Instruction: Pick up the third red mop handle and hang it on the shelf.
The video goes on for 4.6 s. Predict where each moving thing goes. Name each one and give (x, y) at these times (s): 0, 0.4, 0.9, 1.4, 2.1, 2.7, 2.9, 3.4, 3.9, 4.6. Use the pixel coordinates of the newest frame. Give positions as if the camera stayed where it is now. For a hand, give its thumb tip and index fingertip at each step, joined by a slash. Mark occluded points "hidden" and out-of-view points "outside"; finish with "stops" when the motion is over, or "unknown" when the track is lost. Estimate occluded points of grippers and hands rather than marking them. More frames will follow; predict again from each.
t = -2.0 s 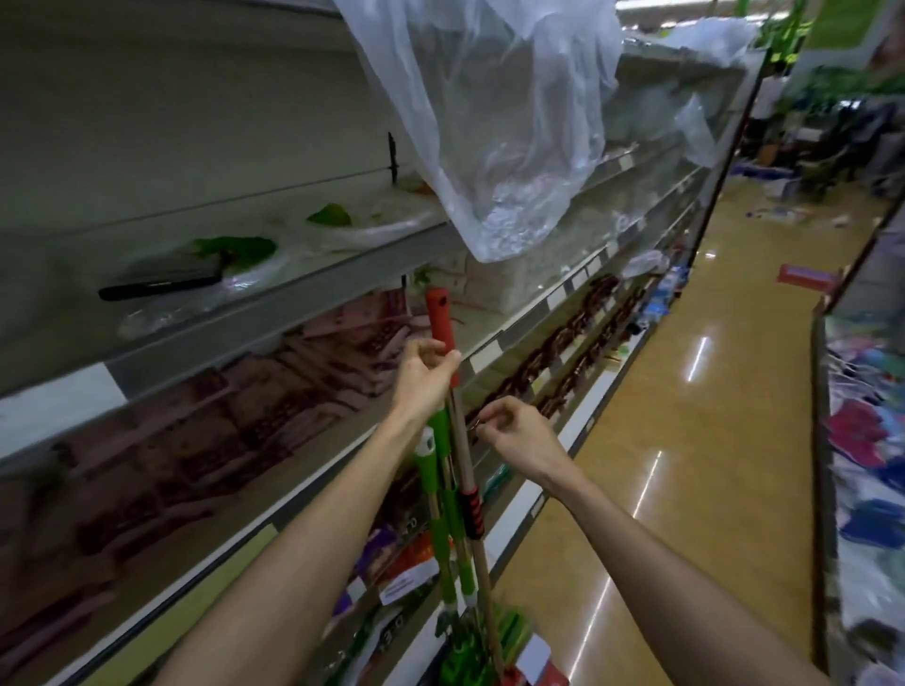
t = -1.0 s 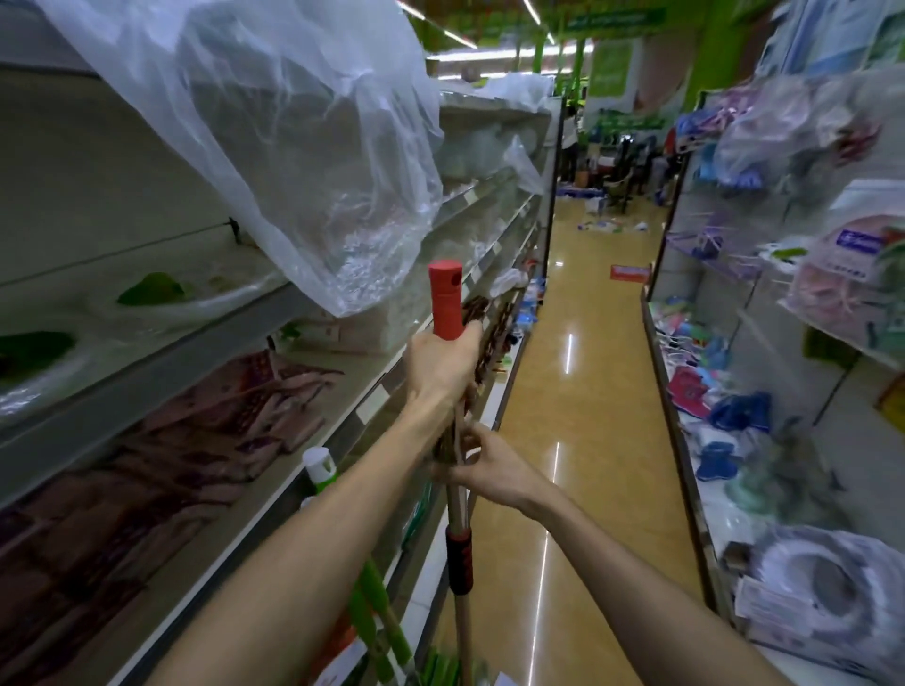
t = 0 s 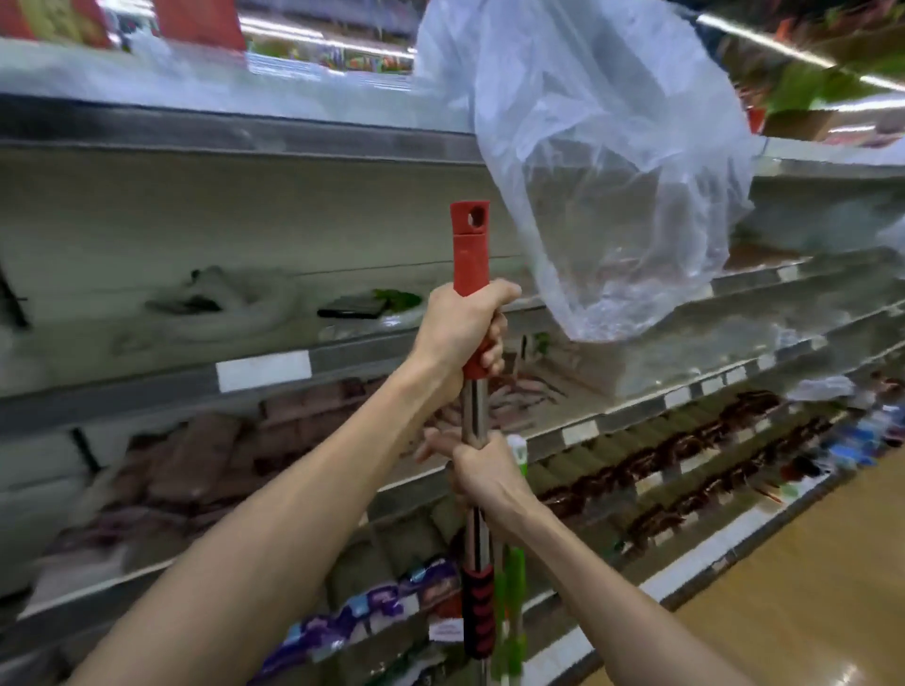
red mop with red-and-black striped grip: (477, 467) (195, 561) hidden hidden hidden hidden hidden hidden hidden hidden
left hand: (516, 294)/(499, 304) (166, 325)/(115, 354) unknown
right hand: (427, 427)/(425, 463) (81, 555)/(71, 609) unknown

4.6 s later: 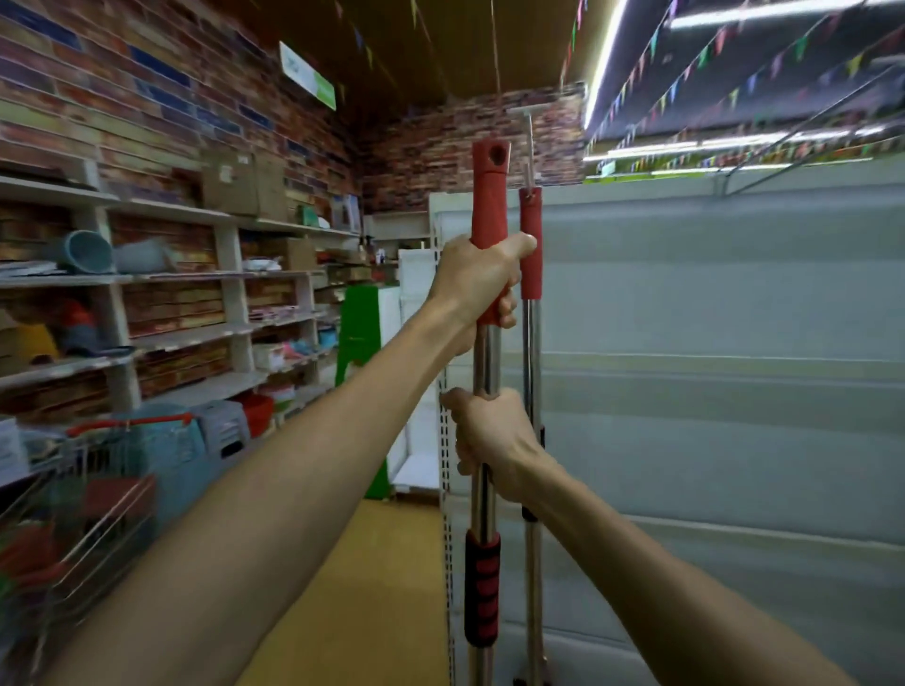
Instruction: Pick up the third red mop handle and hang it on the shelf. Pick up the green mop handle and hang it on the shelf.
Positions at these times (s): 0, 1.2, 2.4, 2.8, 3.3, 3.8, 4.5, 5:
red mop with red-and-black striped grip: (485, 431) (521, 384) (528, 435) (530, 478) hidden hidden hidden hidden
left hand: (529, 248)/(514, 259) (560, 245)/(539, 251) (548, 255)/(533, 257) (563, 330)/(569, 346) outside unknown
right hand: (447, 403)/(457, 412) (496, 363)/(501, 370) (494, 373)/(508, 386) (603, 457)/(615, 461) outside unknown

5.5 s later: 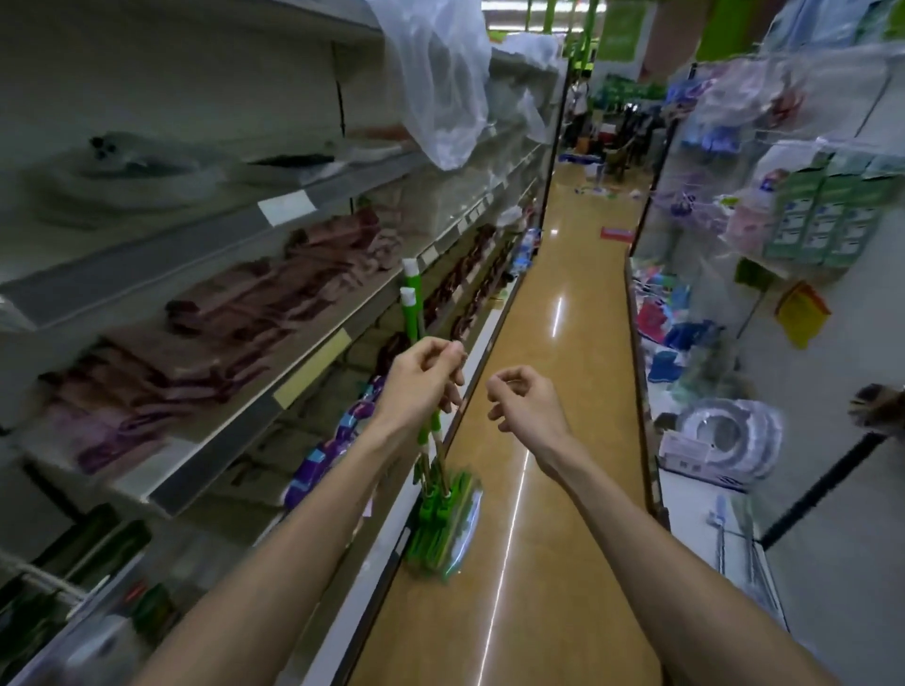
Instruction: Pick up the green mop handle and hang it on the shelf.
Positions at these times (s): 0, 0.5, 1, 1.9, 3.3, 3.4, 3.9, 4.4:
green mop with white cap: (428, 403) (428, 403) (420, 389) (441, 384) (341, 328) (311, 345) (90, 640) hidden
left hand: (458, 347)/(464, 362) (432, 270)/(434, 279) (428, 264)/(416, 258) (467, 252)/(452, 252) (425, 119)/(415, 125) (406, 112)/(395, 119) (328, 147)/(310, 170) unknown
right hand: (492, 379)/(491, 384) (453, 297)/(453, 300) (457, 276)/(457, 278) (467, 273)/(470, 271) (396, 260)/(401, 266) (383, 268)/(383, 279) (353, 483)/(376, 493) unknown

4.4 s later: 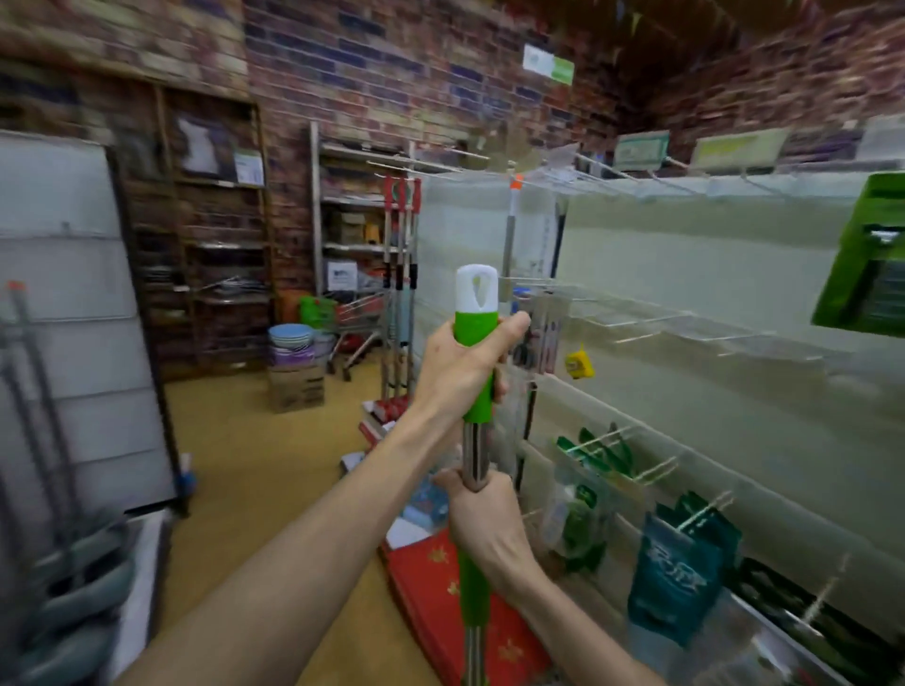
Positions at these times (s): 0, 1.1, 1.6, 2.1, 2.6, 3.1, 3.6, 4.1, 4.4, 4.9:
green mop with white cap: (475, 488) (287, 316) (309, 272) (355, 250) (396, 238) (406, 235) (412, 229) (416, 232) (427, 238) (448, 241)
left hand: (527, 319)/(506, 336) (293, 226)/(286, 233) (308, 201)/(305, 204) (356, 189)/(352, 193) (402, 185)/(397, 189) (412, 184)/(410, 186) (419, 185)/(414, 187) (425, 186)/(420, 189) (437, 192)/(433, 195) (457, 197)/(452, 198)
right hand: (444, 478)/(458, 502) (266, 301)/(269, 314) (292, 259)/(291, 264) (341, 242)/(341, 245) (392, 233)/(394, 236) (409, 230)/(411, 234) (415, 231)/(414, 233) (418, 232)/(417, 234) (427, 237)/(431, 241) (446, 240)/(450, 245)

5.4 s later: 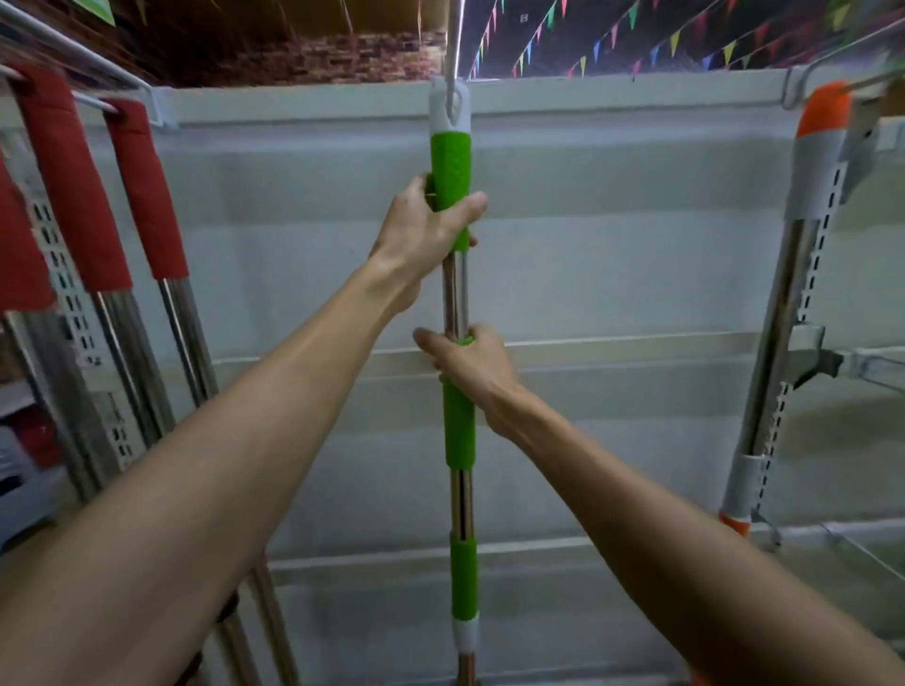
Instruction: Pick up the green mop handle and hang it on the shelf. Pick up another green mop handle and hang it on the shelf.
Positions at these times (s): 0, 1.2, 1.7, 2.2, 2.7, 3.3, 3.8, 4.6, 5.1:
right hand: (415, 330)/(439, 345) outside unknown

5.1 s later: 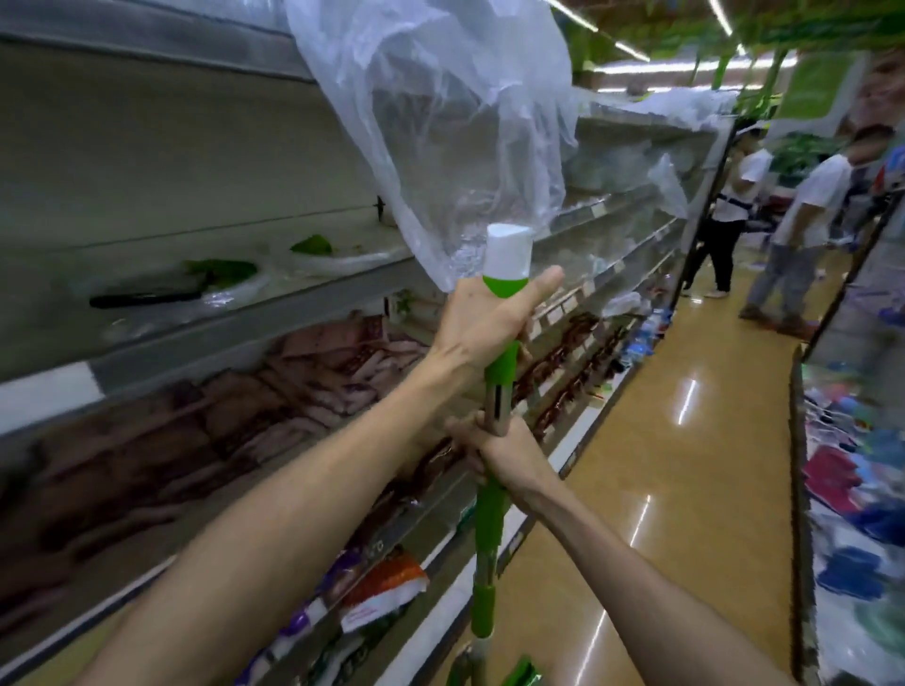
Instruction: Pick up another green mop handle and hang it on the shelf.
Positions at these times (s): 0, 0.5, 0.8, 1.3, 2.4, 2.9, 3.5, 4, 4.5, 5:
green mop with white cap: (492, 474) (241, 541) outside hidden hidden hidden hidden hidden hidden hidden
left hand: (560, 274)/(527, 320) (95, 313)/(49, 407) unknown
right hand: (446, 425)/(462, 452) (81, 639)/(107, 685) unknown

